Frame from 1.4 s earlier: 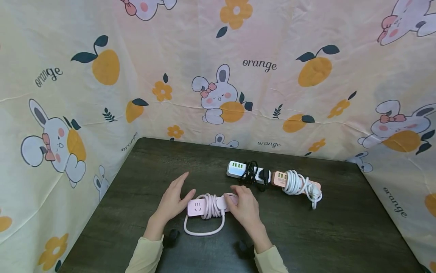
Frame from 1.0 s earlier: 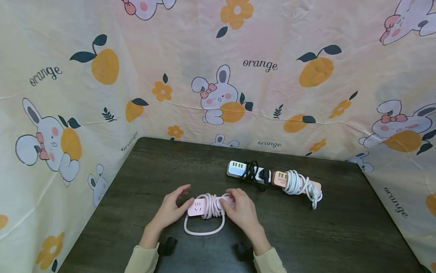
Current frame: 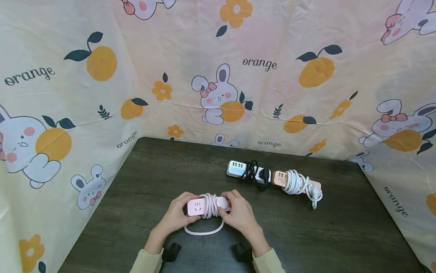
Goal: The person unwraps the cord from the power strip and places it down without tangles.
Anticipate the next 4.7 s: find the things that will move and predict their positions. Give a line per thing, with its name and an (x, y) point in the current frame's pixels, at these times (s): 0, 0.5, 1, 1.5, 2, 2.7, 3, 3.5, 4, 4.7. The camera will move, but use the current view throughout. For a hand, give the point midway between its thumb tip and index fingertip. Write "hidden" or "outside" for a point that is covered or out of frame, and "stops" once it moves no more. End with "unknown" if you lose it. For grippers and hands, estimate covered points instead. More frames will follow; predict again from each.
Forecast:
pink power strip with cord: (212, 206) (212, 204) (214, 199) (218, 192) (222, 180) (224, 177) (225, 178) (225, 181) stops
left hand: (199, 209) (199, 207) (201, 203) (204, 195) (208, 183) (210, 180) (210, 180) (211, 183) stops
right hand: (220, 203) (223, 199) (225, 192) (228, 184) (233, 174) (235, 172) (235, 175) (236, 181) stops

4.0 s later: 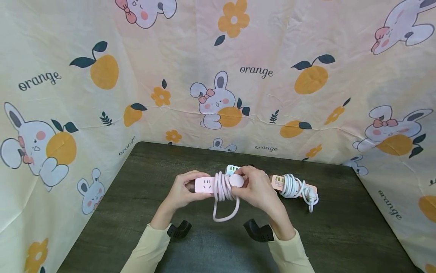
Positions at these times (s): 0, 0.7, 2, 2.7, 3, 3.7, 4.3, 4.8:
pink power strip with cord: (223, 185) (223, 186) (217, 175) (218, 173) (217, 172) (218, 177) (222, 180) (224, 183)
left hand: (209, 187) (209, 187) (201, 179) (199, 177) (198, 177) (197, 180) (200, 182) (202, 184)
right hand: (235, 185) (234, 186) (245, 183) (261, 193) (264, 201) (286, 209) (279, 220) (270, 229)

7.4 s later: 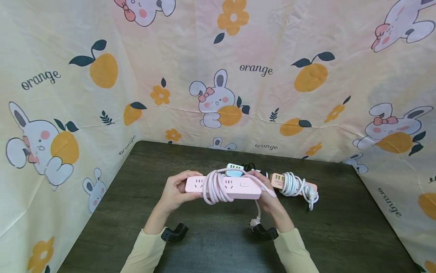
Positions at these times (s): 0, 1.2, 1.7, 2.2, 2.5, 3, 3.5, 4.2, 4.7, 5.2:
pink power strip with cord: (223, 187) (207, 179) (194, 171) (194, 170) (196, 171) (197, 172) (200, 173) (204, 176) (208, 182) (200, 175)
left hand: (201, 187) (186, 180) (174, 173) (173, 172) (174, 172) (176, 172) (179, 173) (183, 175) (185, 180) (178, 175)
right hand: (243, 178) (280, 205) (325, 214) (312, 245) (301, 255) (295, 255) (278, 233) (225, 194) (249, 179) (256, 193)

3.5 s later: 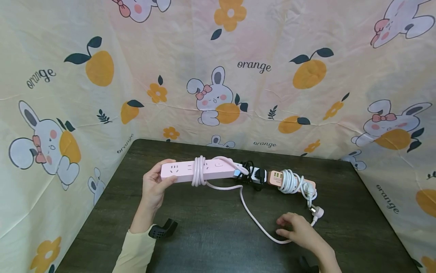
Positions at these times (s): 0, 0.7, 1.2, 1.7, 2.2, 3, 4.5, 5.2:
pink power strip with cord: (198, 171) (202, 173) (206, 179) (198, 172) (202, 181) (190, 168) stops
left hand: (176, 170) (180, 172) (183, 177) (176, 172) (180, 177) (169, 169) stops
right hand: (275, 230) (223, 191) (247, 176) (253, 190) (276, 168) (303, 207) (273, 216) (220, 191)

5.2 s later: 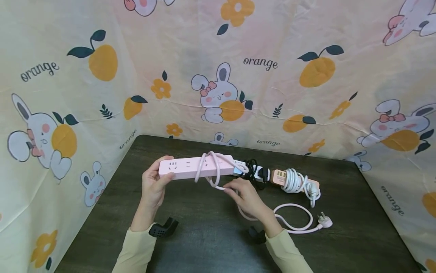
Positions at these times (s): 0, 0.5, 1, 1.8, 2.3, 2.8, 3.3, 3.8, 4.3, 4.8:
pink power strip with cord: (197, 168) (194, 170) (190, 165) (188, 169) (179, 163) (144, 177) (125, 190) (130, 195) (137, 202) (142, 207)
left hand: (175, 166) (171, 168) (167, 165) (166, 168) (154, 164) (120, 173) (102, 186) (107, 193) (117, 204) (122, 213)
right hand: (224, 190) (251, 172) (255, 199) (302, 174) (287, 204) (315, 197) (329, 200) (309, 218) (290, 227) (279, 221)

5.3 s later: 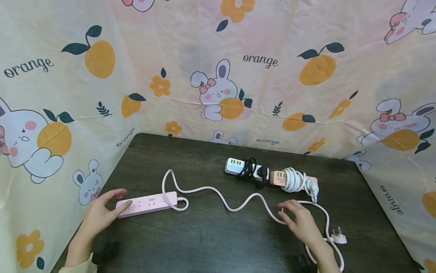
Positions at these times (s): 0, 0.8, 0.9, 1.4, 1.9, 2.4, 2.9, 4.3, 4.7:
left hand: (128, 198) (172, 177) (177, 176) (199, 172) (214, 168) (225, 164) (229, 160) (235, 165) (236, 168)
right hand: (279, 211) (278, 193) (277, 191) (270, 180) (269, 173) (265, 168) (264, 163) stops

